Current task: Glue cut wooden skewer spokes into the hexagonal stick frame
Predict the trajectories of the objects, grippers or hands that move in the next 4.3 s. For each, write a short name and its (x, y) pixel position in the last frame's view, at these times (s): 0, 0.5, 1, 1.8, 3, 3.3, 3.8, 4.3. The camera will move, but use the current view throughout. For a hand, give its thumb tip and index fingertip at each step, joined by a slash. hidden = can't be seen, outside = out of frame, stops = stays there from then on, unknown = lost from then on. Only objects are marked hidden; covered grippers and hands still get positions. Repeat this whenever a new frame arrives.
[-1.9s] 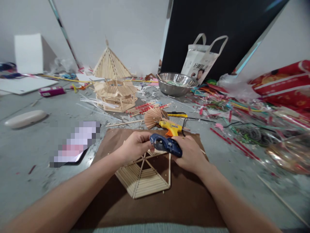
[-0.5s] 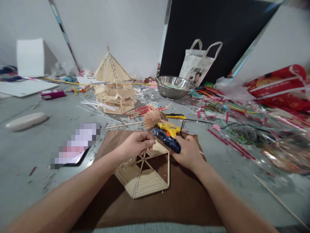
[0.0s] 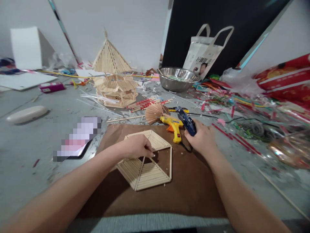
blue-handled cutters: (187, 122) (189, 122) (188, 123) (203, 126) (203, 133) stops
short cut skewer piece: (152, 157) (150, 159) (149, 159) (149, 159) (159, 147) (159, 145) hidden hidden
left hand: (152, 154)/(151, 156) (150, 162)/(150, 162) (149, 162)/(149, 162) (150, 162)/(148, 162) (162, 148)/(158, 153) (158, 146)/(154, 153) (152, 163)/(149, 164) (151, 166)/(149, 165)
right hand: (187, 130)/(189, 120) (188, 130)/(192, 121) (188, 131)/(193, 123) (195, 128)/(212, 125) (162, 150)/(159, 147) (165, 147)/(163, 146) stops

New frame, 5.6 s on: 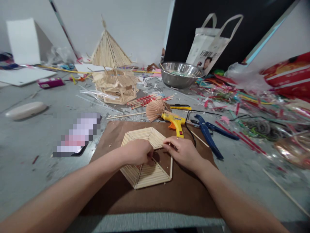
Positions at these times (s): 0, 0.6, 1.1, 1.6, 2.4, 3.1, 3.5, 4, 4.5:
yellow glue gun: (175, 120) (175, 120) (175, 120) (175, 120) (175, 120) (178, 115) (193, 115) (188, 129) (175, 145)
short cut skewer piece: hidden hidden hidden hidden (160, 148) (156, 131) (156, 130) (148, 120) (148, 120)
left hand: (154, 164)/(150, 162) (151, 163)/(148, 164) (151, 163)/(148, 164) (150, 159)/(149, 163) (160, 150)/(157, 153) (158, 134)/(156, 135) (158, 133)/(156, 135) (150, 123)/(146, 125) (149, 123)/(144, 124)
right hand: (165, 146)/(163, 146) (166, 146)/(164, 146) (165, 146)/(164, 146) (166, 146)/(164, 146) (166, 147)/(164, 147) (180, 127)/(181, 124) (191, 126)/(189, 128) (177, 140)/(175, 135) (169, 149)/(170, 144)

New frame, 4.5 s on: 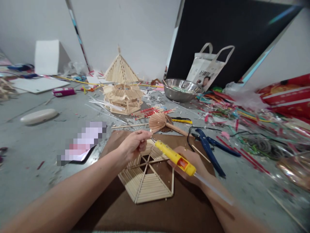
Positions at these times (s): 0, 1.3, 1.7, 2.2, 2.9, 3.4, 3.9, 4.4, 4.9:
yellow glue gun: (177, 159) (178, 158) (188, 147) stops
short cut skewer piece: (151, 132) (151, 132) (154, 134) (155, 136) (154, 134) (153, 167) (152, 169) stops
left hand: (152, 134)/(148, 135) (153, 135)/(147, 137) (155, 137)/(151, 139) (157, 139)/(153, 140) (155, 139)/(152, 140) (150, 169)/(149, 169) (150, 171)/(149, 170) stops
right hand: (171, 162)/(171, 157) (173, 162)/(173, 158) (177, 155)/(178, 158) (176, 155)/(174, 153) (177, 154)/(179, 156) (179, 151)/(181, 152) (178, 152)/(181, 154) stops

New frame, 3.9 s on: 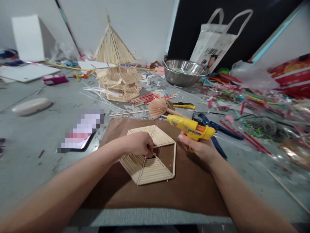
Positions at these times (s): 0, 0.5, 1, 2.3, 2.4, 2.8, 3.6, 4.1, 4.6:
yellow glue gun: (192, 128) (192, 128) (191, 128) (191, 129) (191, 129) (191, 129) (190, 129) (187, 125) (185, 126)
left hand: (152, 156)/(150, 155) (151, 157)/(151, 156) (151, 158)/(151, 157) (152, 157)/(153, 157) (152, 158)/(153, 157) (153, 158)/(153, 157) (152, 157)/(153, 157) (137, 130)/(135, 131) (135, 131)/(134, 128)
right hand: (180, 137)/(183, 139) (179, 137)/(182, 139) (180, 138)/(182, 140) (179, 137)/(182, 140) (179, 138)/(182, 140) (179, 138)/(182, 141) (179, 138)/(182, 141) (178, 132)/(180, 132) (177, 133)/(176, 131)

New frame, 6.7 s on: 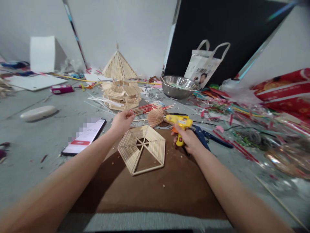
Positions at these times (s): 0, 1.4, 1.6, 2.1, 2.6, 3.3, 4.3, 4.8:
yellow glue gun: (180, 123) (171, 121) stops
medium-length wooden skewer: hidden (190, 139) (191, 138) (167, 146) (163, 153) (162, 157) (149, 169) (149, 167)
right hand: (174, 125)/(171, 128) (192, 141)/(190, 139) (195, 139)/(192, 136) (172, 144)/(173, 143) (167, 152)/(168, 152) (166, 154)/(166, 155) (156, 169)/(154, 172) (160, 163)/(156, 163)

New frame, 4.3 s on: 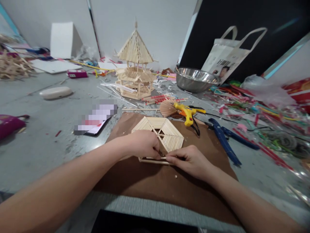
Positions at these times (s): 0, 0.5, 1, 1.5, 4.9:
medium-length wooden skewer: (162, 158) (163, 155) (166, 155) (191, 135) (189, 130)
long wooden skewer: (141, 109) (141, 109) (141, 109) (141, 109) (168, 101)
left hand: (160, 156)/(155, 158) (158, 155)/(155, 158) (161, 153)/(157, 155) (130, 109)/(133, 106) (151, 114)/(152, 118)
right hand: (170, 159)/(166, 163) (175, 153)/(169, 153) (174, 157)/(169, 157) (198, 137)/(198, 141) unknown

